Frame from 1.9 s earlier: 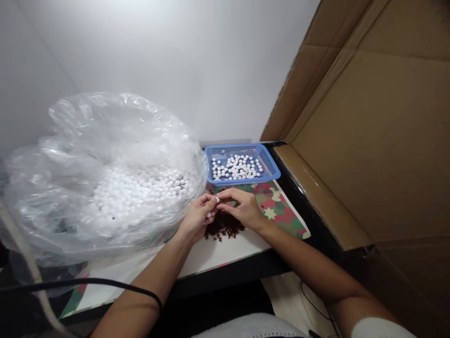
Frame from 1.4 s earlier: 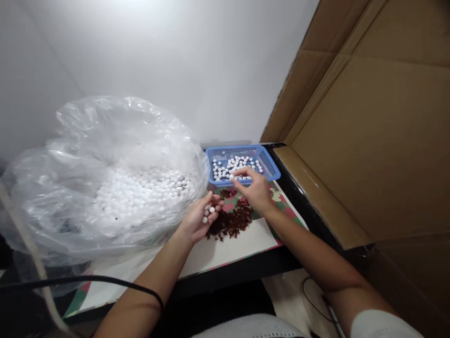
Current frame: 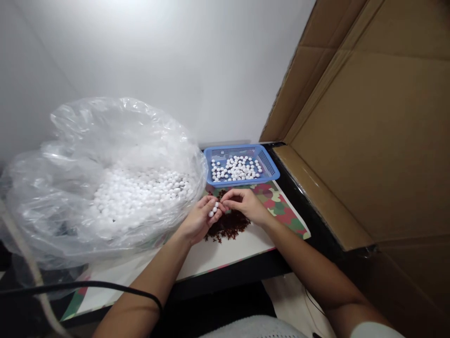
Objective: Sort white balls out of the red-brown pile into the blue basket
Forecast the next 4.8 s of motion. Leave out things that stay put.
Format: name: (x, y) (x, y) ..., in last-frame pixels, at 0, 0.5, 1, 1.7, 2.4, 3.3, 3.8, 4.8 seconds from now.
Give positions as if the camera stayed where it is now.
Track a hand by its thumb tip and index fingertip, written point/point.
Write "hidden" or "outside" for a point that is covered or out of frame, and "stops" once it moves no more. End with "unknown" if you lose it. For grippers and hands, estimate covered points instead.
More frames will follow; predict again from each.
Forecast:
right hand: (223, 202)/(222, 203) (222, 208)/(223, 208) (219, 206)/(219, 202) (241, 199)/(237, 202) (224, 204)/(224, 204) (223, 202)/(220, 199) (253, 198)/(251, 199) (221, 199)/(219, 199)

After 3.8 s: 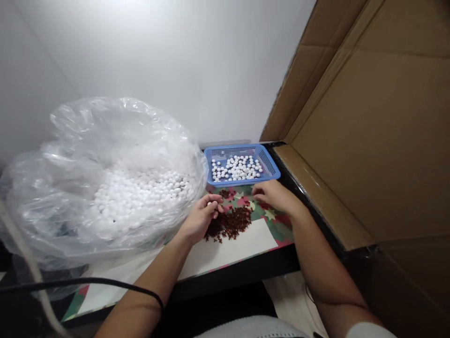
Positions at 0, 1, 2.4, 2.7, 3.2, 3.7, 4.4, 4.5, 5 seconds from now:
small white ball: hidden hidden (213, 203) (212, 200) (216, 203) (221, 203) (222, 205) (221, 205) hidden
right hand: (254, 197)/(252, 199) (222, 199)/(220, 199) (225, 197)/(224, 194) (228, 192)/(223, 192) (267, 201)/(263, 200) (233, 206)/(234, 207) (224, 205)/(228, 205) (223, 205)/(230, 204) (240, 171)/(237, 163)

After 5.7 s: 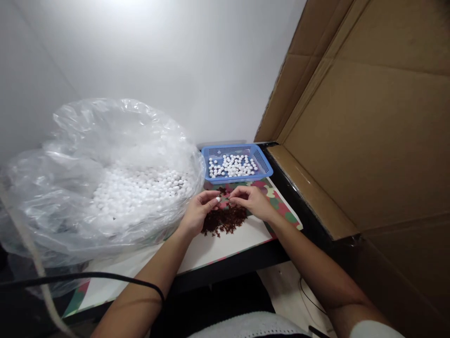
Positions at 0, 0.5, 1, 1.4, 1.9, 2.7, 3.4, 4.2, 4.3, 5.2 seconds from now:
small white ball: (218, 199) (218, 198) (221, 201) (220, 189) (228, 188) (226, 196) (227, 197) hidden hidden hidden
left hand: (220, 199)/(220, 194) (220, 199)/(219, 198) (222, 201)/(222, 199) (222, 188)/(221, 186) (232, 189)/(229, 185) (229, 197)/(227, 195) (228, 198)/(227, 197) (159, 181)/(153, 179) (163, 182)/(157, 182) (225, 189)/(225, 190)
right hand: (231, 200)/(231, 201) (223, 201)/(223, 202) (222, 202)/(223, 203) (233, 192)/(233, 193) (235, 192)/(235, 191) (229, 197)/(231, 197) (229, 197)/(230, 198) (241, 157)/(239, 149) (239, 159)/(237, 151) (239, 195)/(238, 196)

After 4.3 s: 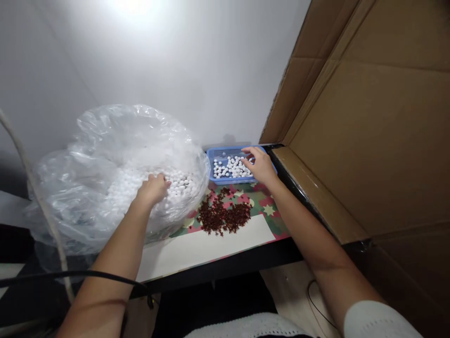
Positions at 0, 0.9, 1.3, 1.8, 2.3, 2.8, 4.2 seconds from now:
left hand: (169, 181)/(164, 180) (228, 188)/(228, 189) (226, 193)/(225, 195) (224, 190)/(225, 192) (224, 191)/(226, 193) (222, 191)/(225, 194) (227, 195)/(229, 198)
right hand: (243, 159)/(240, 151) (243, 194)/(242, 196) (239, 195)/(239, 197) (227, 193)/(227, 194) (226, 193)/(228, 191) (244, 166)/(241, 164) (225, 198)/(229, 198)

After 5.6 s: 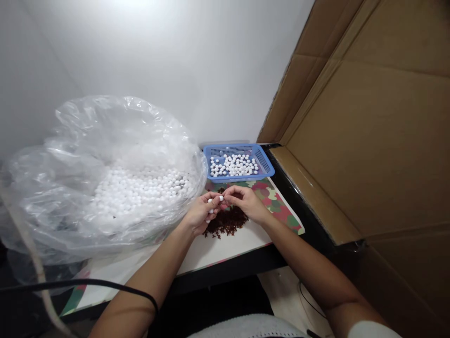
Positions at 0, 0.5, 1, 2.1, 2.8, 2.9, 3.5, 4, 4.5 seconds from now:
small white ball: (221, 198) (221, 199) (232, 164) hidden hidden hidden hidden hidden hidden
left hand: (223, 196)/(223, 199) (224, 197)/(221, 202) (214, 189)/(215, 194) (218, 191)/(224, 188) (216, 190)/(218, 188) (216, 190)/(218, 188) (212, 188)/(215, 184) (218, 192)/(220, 193) (222, 195)/(219, 196)
right hand: (225, 197)/(225, 198) (222, 199)/(224, 196) (231, 170)/(230, 163) (222, 198)/(222, 200) (214, 205)/(212, 203) (214, 203)/(212, 204) (239, 161)/(239, 159) (232, 199)/(226, 203) (224, 199)/(223, 199)

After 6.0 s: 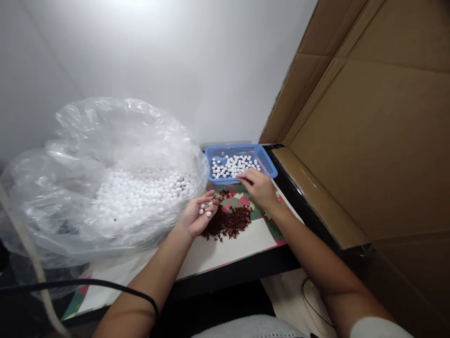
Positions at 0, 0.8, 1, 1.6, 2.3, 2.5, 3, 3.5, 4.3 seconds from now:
handful of white balls: (206, 208) (208, 205) (205, 206) (207, 204) (206, 202) (206, 201) (207, 201) (204, 198) (212, 203)
left hand: (214, 198)/(212, 192) (205, 193)/(212, 191) (208, 194)/(211, 192) (208, 191)/(210, 189) (208, 189)/(209, 187) (208, 188)/(210, 187) (209, 187)/(210, 187) (205, 185)/(208, 184) (217, 192)/(218, 193)
right hand: (238, 178)/(235, 176) (236, 194)/(236, 195) (232, 192)/(234, 194) (217, 214)/(219, 212) (211, 221)/(211, 219) (210, 221)/(212, 220) (211, 221)/(213, 218) (212, 217)/(217, 209) (245, 179)/(241, 179)

